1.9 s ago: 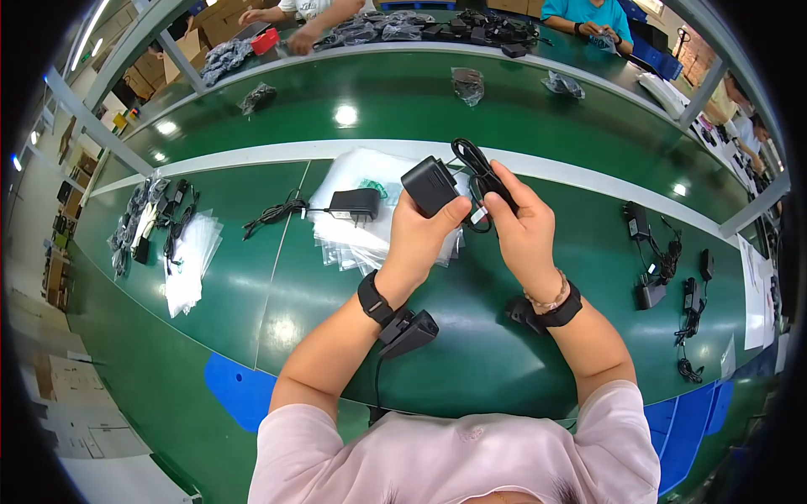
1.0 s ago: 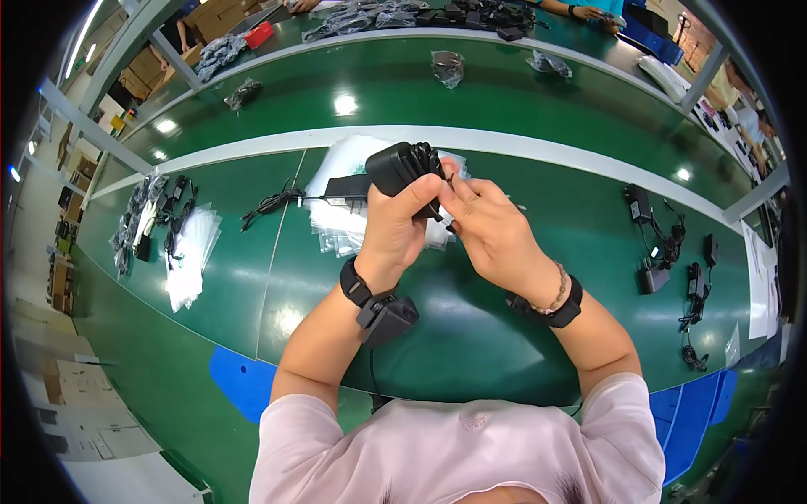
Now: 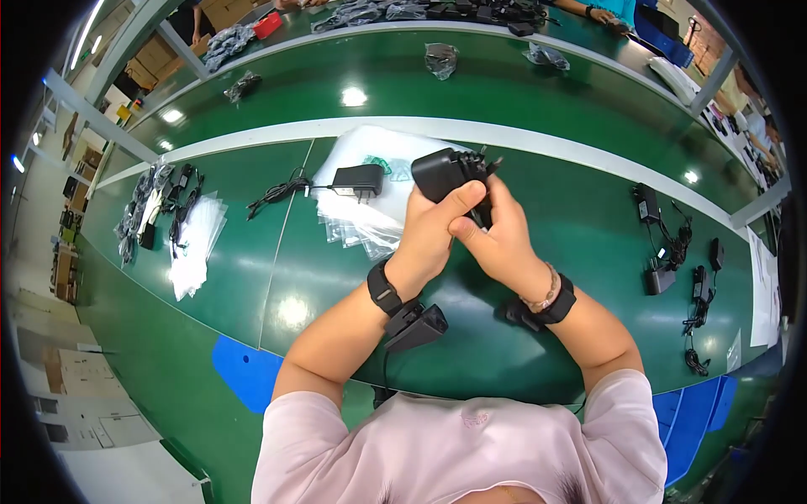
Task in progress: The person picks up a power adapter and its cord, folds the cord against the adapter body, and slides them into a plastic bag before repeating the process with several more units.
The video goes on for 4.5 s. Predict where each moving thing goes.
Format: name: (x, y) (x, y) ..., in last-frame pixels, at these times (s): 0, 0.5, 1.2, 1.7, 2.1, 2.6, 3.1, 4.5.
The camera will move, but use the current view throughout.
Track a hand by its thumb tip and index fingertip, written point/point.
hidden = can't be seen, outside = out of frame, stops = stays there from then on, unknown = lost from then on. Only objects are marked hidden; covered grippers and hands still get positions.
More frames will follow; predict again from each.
black power adapter with cord: (448, 174) (531, 117) (523, 120) (553, 194) (546, 219) (516, 260) (537, 198) (442, 183)
clear plastic bag: hidden hidden (377, 143) (499, 212) (492, 246) (490, 216) (521, 175) (439, 178)
left hand: (471, 178)/(468, 169) (444, 205)/(424, 187) (408, 143)/(393, 166) (528, 246)/(503, 231) (509, 217)/(493, 220) (539, 237)/(533, 232) (528, 235)/(527, 220) (445, 177)/(448, 163)
right hand: (459, 210)/(458, 179) (533, 131)/(533, 123) (529, 133)/(526, 123) (572, 191)/(547, 198) (553, 224)/(550, 215) (508, 268)/(515, 244) (545, 201)/(537, 200) (453, 214)/(449, 193)

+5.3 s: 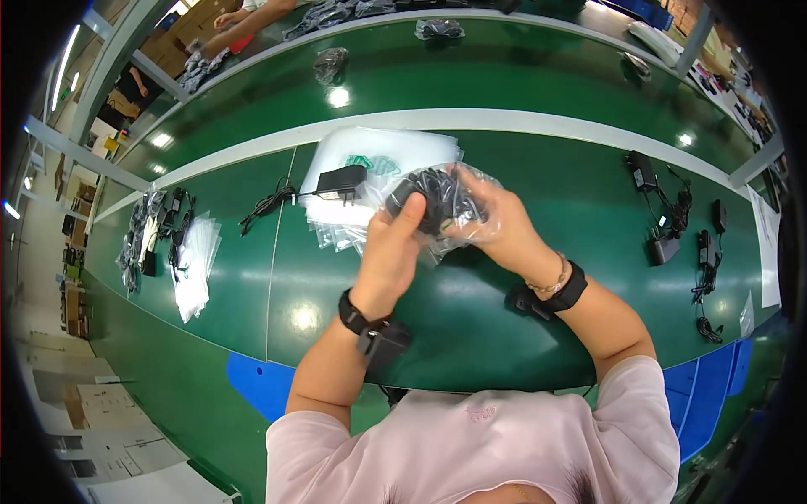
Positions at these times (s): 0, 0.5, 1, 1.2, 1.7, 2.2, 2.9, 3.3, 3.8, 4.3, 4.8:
black power adapter with cord: (429, 199) (427, 215) (384, 204) (376, 202) (373, 208) (364, 217) (434, 255) (449, 253) (419, 218) (415, 241) (475, 17)
clear plastic bag: (436, 204) (440, 221) (408, 205) (394, 203) (398, 197) (397, 203) (441, 226) (441, 237) (423, 218) (415, 238) (475, 17)
left hand: (431, 199)/(434, 182) (450, 222)/(449, 202) (398, 200)/(403, 182) (387, 194)/(396, 180) (373, 187)/(381, 175) (391, 203)/(393, 179) (437, 214)/(430, 214) (436, 232)/(423, 251) (416, 192)/(413, 184) (402, 201)/(399, 210) (368, 223)/(373, 219)
right hand: (446, 228)/(444, 188) (440, 260)/(438, 191) (446, 228)/(431, 199) (439, 229)/(427, 203) (469, 205)/(470, 196) (468, 212)/(449, 160) (469, 192)/(459, 173) (450, 215)/(427, 226) (469, 210)/(457, 212) (453, 194)/(436, 186) (499, 25)/(495, 24)

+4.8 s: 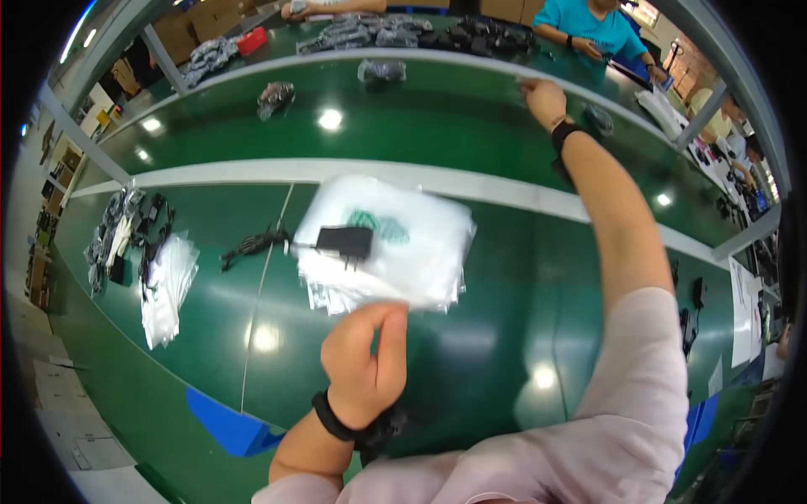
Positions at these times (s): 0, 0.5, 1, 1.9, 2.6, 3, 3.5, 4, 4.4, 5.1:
black power adapter with cord: (527, 88) (528, 117) stops
clear plastic bag: (527, 88) (528, 117) stops
black power adapter with cord: (650, 268) (654, 262) (658, 256) (520, 249) (546, 252) (540, 248) (535, 263) (536, 272) (446, 246) (508, 244)
left hand: (391, 314)/(395, 308) (379, 314)/(385, 307) (608, 497)/(623, 481) (469, 193)/(494, 169) (528, 235)/(504, 199) (531, 255)/(503, 208) (529, 293)/(513, 224) (547, 309)/(515, 225) (499, 253)/(441, 205) (516, 248)/(495, 212)
right hand: (525, 87)/(520, 85) (540, 156)/(537, 128) (675, 237)/(675, 220) (580, 287)/(539, 219) (575, 207)/(529, 168) (510, 276)/(557, 169) (485, 325)/(545, 174) (498, 326)/(581, 189) (501, 274)/(471, 276) (508, 263)/(506, 213)

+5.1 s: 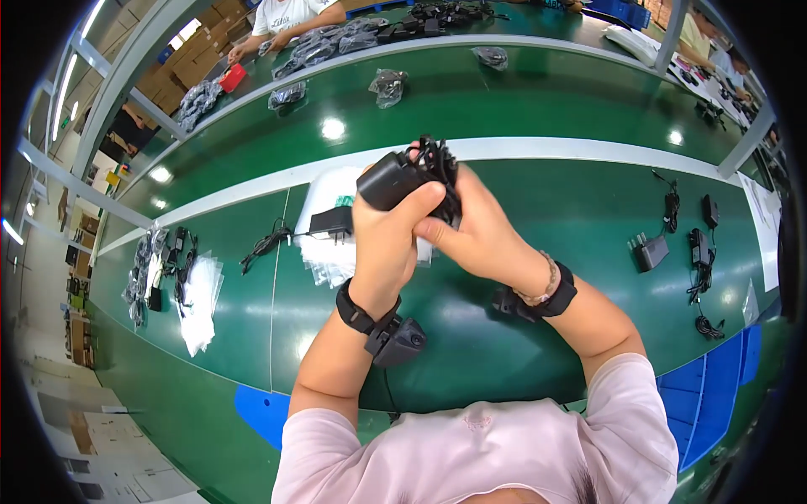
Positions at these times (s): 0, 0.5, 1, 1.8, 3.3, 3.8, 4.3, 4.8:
black power adapter with cord: (403, 178) (495, 101) (522, 88) (478, 129) (475, 201) (435, 194) (436, 170) (435, 179)
clear plastic bag: hidden hidden (380, 208) (370, 187) (452, 170) (416, 189) (414, 150) (445, 180)
left hand: (433, 184)/(412, 161) (407, 199)/(389, 187) (384, 198)/(362, 207) (421, 197)/(390, 209) (488, 229)/(479, 225) (482, 228)/(476, 222) (412, 191)/(380, 162) (435, 208)/(447, 196)
right hand: (423, 196)/(420, 158) (491, 117)/(484, 130) (535, 99)/(523, 110) (505, 125)/(478, 146) (483, 243)/(488, 235) (459, 219)/(461, 166) (446, 196)/(442, 167) (442, 204)/(451, 165)

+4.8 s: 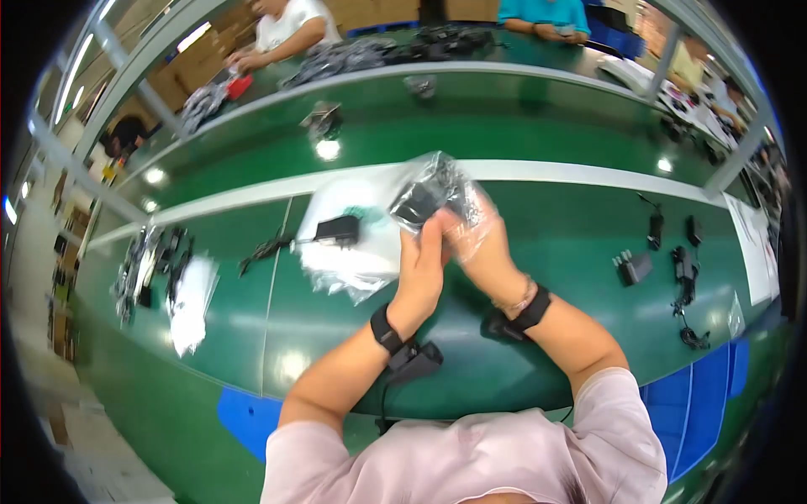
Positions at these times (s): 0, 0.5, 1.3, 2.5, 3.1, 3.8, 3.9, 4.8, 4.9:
black power adapter with cord: (429, 198) (402, 225) (415, 214) (397, 236) (366, 228) (398, 234) (410, 234) (413, 252) (410, 255)
clear plastic bag: (438, 199) (407, 227) (421, 217) (407, 240) (391, 217) (417, 224) (427, 220) (416, 234) (412, 241)
left hand: (428, 224)/(438, 215) (363, 212)/(371, 198) (433, 240)/(416, 216) (413, 252)/(411, 228) (376, 233)/(373, 213) (417, 247)/(412, 217) (412, 238)/(404, 211) (412, 241)/(401, 225) (411, 246)/(398, 226)
right hand: (435, 219)/(444, 185) (413, 238)/(419, 199) (435, 220)/(437, 191) (416, 282)/(415, 217) (437, 229)/(432, 225) (432, 226)/(420, 212) (442, 218)/(431, 210) (439, 222)/(422, 232) (435, 228)/(420, 237)

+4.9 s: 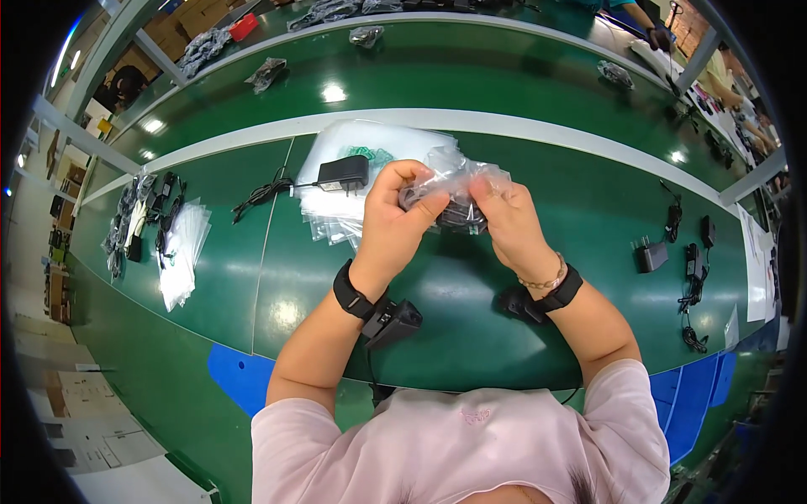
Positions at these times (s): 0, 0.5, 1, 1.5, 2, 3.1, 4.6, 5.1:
black power adapter with cord: (451, 207) (452, 215) (453, 197) (463, 215) (507, 22) (496, 35) stops
clear plastic bag: (455, 190) (451, 194) (458, 192) (465, 207) (507, 22) (496, 35) stops
black power adapter with cord: (652, 256) (652, 256) (652, 256) (652, 256) (652, 256) (652, 256) (496, 152) (485, 156)
left hand: (443, 196)/(429, 171) (435, 190)/(437, 191) (417, 167)/(422, 159) (406, 160)/(410, 163) (492, 266)/(488, 269) (488, 255)/(484, 261) (498, 137)/(488, 123) (515, 170)/(487, 133)
right hand: (473, 178)/(452, 186) (476, 174)/(452, 183) (483, 177)/(461, 181) (470, 172)/(442, 172) (511, 52)/(508, 46) (637, 242)/(657, 217) (519, 162)/(509, 130) (505, 191)/(510, 131)

